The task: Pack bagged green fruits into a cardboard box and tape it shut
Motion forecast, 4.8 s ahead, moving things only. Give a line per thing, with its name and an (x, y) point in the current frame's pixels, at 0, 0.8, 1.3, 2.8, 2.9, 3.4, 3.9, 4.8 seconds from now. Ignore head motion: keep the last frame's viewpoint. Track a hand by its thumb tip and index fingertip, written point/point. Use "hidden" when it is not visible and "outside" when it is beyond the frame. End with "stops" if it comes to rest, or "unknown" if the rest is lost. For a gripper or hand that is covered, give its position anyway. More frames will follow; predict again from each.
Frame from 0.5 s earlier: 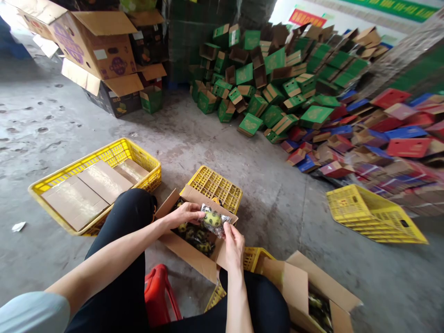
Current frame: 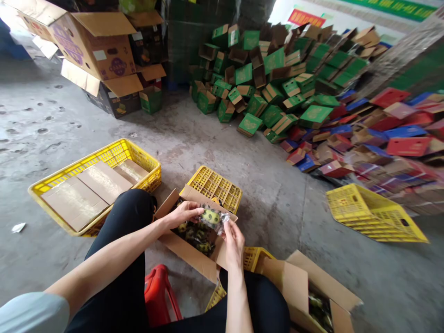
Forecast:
green fruit in clear plastic bag: (212, 218) (213, 216) (213, 213) (214, 225) (215, 226) (215, 223) (210, 219) (204, 227)
left hand: (206, 210)/(202, 215) (203, 198)/(207, 206) (210, 220)/(213, 215) (209, 224)/(210, 215) (208, 223)/(211, 212) (208, 221)/(211, 213) (207, 213)/(207, 214) (208, 213)/(211, 214)
right hand: (226, 221)/(223, 216) (223, 222)/(221, 216) (224, 222)/(219, 219) (224, 222)/(222, 220) (227, 222)/(223, 221) (226, 222)/(222, 223) (214, 227)/(220, 212) (212, 223)/(204, 231)

